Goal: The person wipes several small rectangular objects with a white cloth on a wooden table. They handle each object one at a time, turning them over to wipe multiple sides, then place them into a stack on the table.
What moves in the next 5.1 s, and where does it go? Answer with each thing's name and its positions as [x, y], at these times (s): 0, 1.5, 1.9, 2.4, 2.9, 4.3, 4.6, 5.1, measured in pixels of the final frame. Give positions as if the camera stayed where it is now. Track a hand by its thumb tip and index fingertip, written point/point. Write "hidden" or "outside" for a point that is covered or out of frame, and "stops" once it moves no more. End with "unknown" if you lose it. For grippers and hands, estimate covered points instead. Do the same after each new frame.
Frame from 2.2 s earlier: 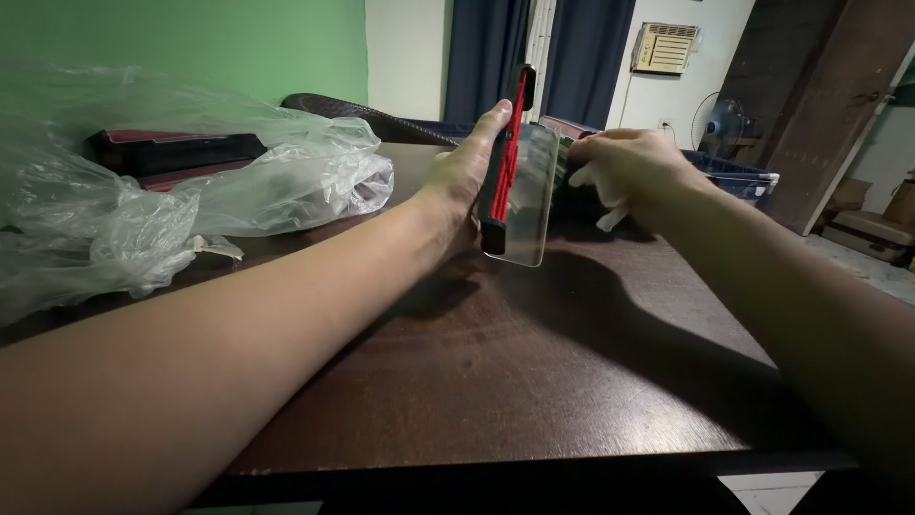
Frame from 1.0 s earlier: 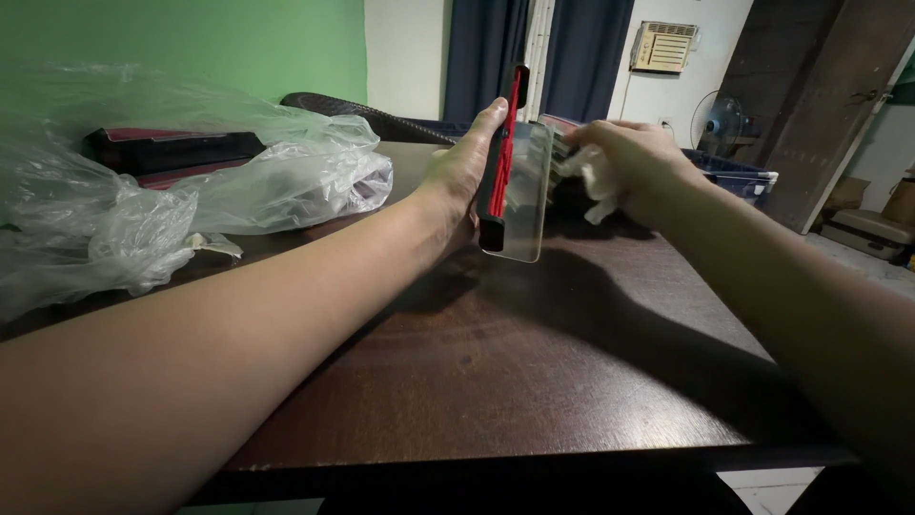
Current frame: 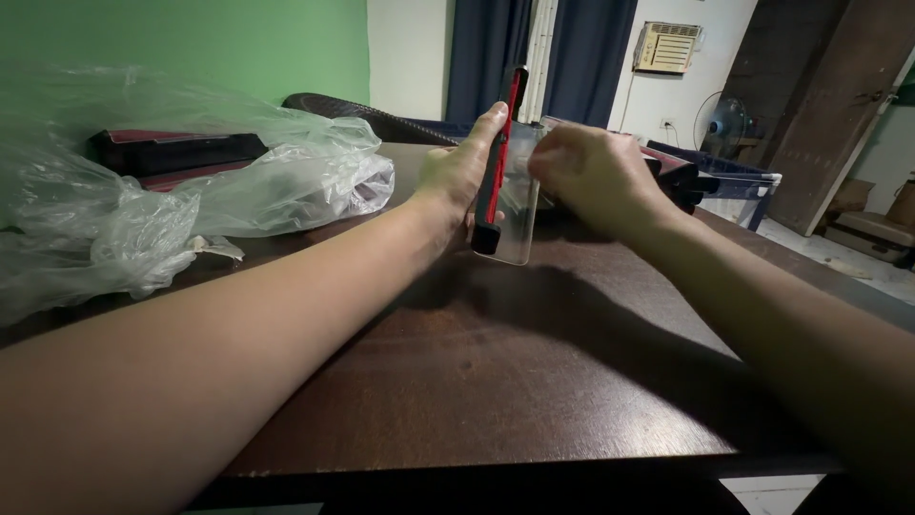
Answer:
black case with red lining and clear lid: [502, 169] [488, 158] [462, 160] [531, 193] [492, 177] [509, 184] stops
white cloth: [546, 162] [508, 181] [494, 199] [572, 160] [520, 194] [555, 129] [546, 158] [547, 155]
left hand: [501, 105]/[506, 159] [476, 92]/[482, 152] [436, 104]/[461, 141] [526, 130]/[554, 167] [477, 121]/[506, 160] [491, 131]/[531, 163] [501, 140]/[538, 174] [500, 136]/[543, 162]
right hand: [533, 166]/[537, 162] [502, 192]/[496, 172] [500, 238]/[494, 226] [571, 168]/[571, 159] [526, 195]/[513, 193] [572, 127]/[556, 119] [553, 165]/[543, 158] [544, 162]/[543, 158]

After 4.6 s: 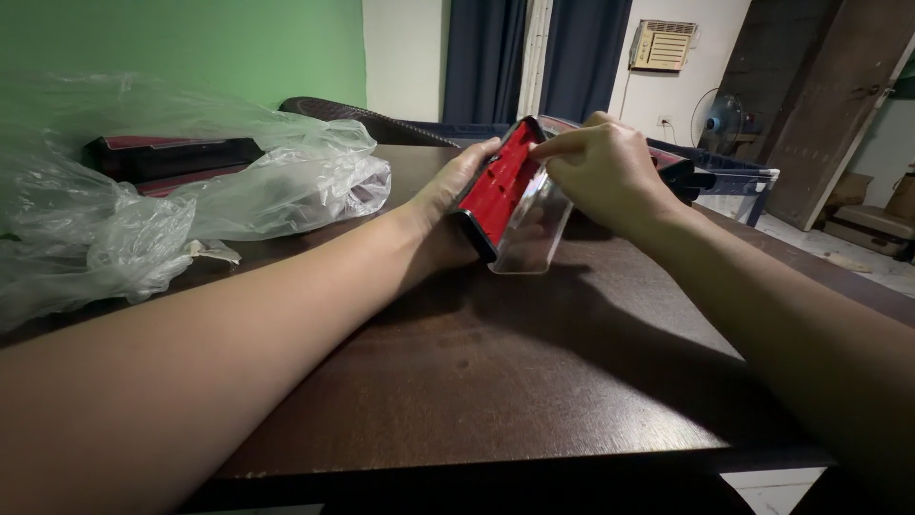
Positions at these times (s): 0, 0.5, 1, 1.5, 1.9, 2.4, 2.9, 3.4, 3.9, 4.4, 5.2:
black case with red lining and clear lid: [508, 190] [501, 190] [516, 202] [497, 202] [474, 182] [504, 191] [498, 202] [470, 188] [501, 191] [498, 196] [493, 196]
white cloth: [542, 157] [542, 154] [547, 145] [551, 144] [554, 142] [557, 141] [541, 151] [543, 153] [544, 155] [575, 216] [573, 220]
right hand: [549, 164]/[539, 158] [540, 161]/[538, 157] [553, 151]/[552, 148] [523, 173]/[507, 168] [491, 203]/[464, 207] [568, 135]/[572, 129] [541, 169]/[518, 168] [504, 196]/[470, 206] [558, 157]/[547, 161] [542, 182]/[516, 178] [538, 187]/[512, 182]

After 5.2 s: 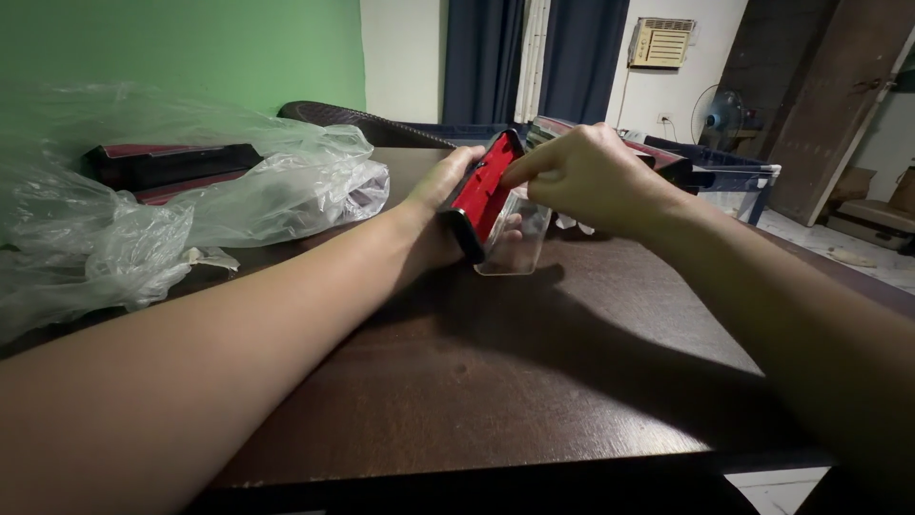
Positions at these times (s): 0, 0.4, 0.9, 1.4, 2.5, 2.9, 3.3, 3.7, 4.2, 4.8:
black case with red lining and clear lid: [490, 197] [473, 188] [472, 174] [491, 186] [520, 195] [496, 185] [466, 167] [495, 172] [513, 176] [480, 163]
white cloth: [570, 220] [556, 234] [591, 145] [548, 192] [584, 121] [520, 149] [468, 199] [579, 121] [558, 129] [521, 168]
left hand: [483, 148]/[514, 179] [458, 139]/[489, 170] [453, 128]/[493, 145] [493, 128]/[533, 147] [514, 152]/[562, 177] [483, 144]/[521, 156] [453, 153]/[483, 163] [482, 154]/[512, 163] [505, 160]/[529, 164] [469, 148]/[489, 157]
right hand: [535, 188]/[508, 184] [504, 197]/[485, 209] [580, 116]/[565, 111] [533, 147]/[513, 153] [583, 132]/[596, 117] [523, 166]/[520, 151] [474, 204]/[465, 195] [585, 138]/[592, 104] [564, 115]/[564, 104] [526, 144]/[493, 139]

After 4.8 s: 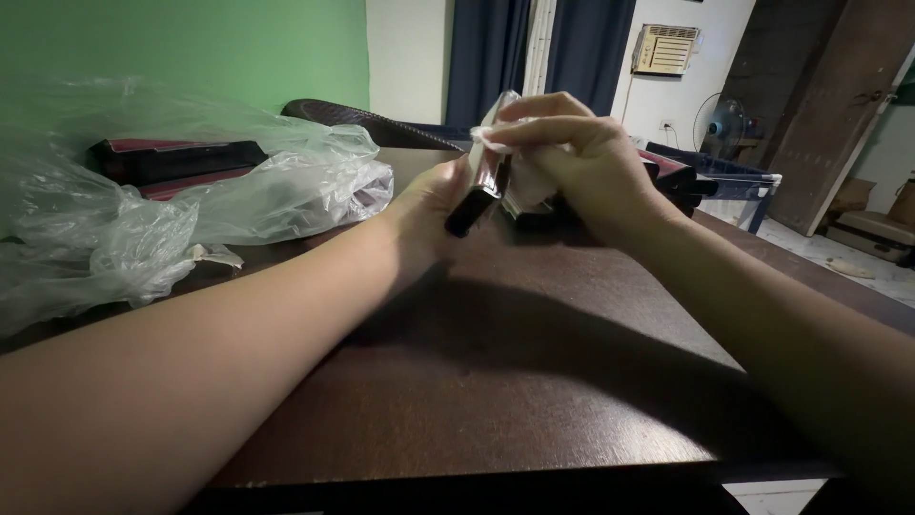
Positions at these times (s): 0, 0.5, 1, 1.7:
black case with red lining and clear lid: [485, 166] [490, 167] [505, 165] [511, 170]
white cloth: [526, 172] [542, 177] [579, 151] [593, 194]
left hand: [474, 151]/[493, 161] [480, 149]/[503, 170] [511, 159]/[529, 167] [514, 162]/[536, 168]
right hand: [531, 148]/[499, 143] [545, 146]/[520, 138] [589, 117]/[584, 137] [575, 119]/[575, 141]

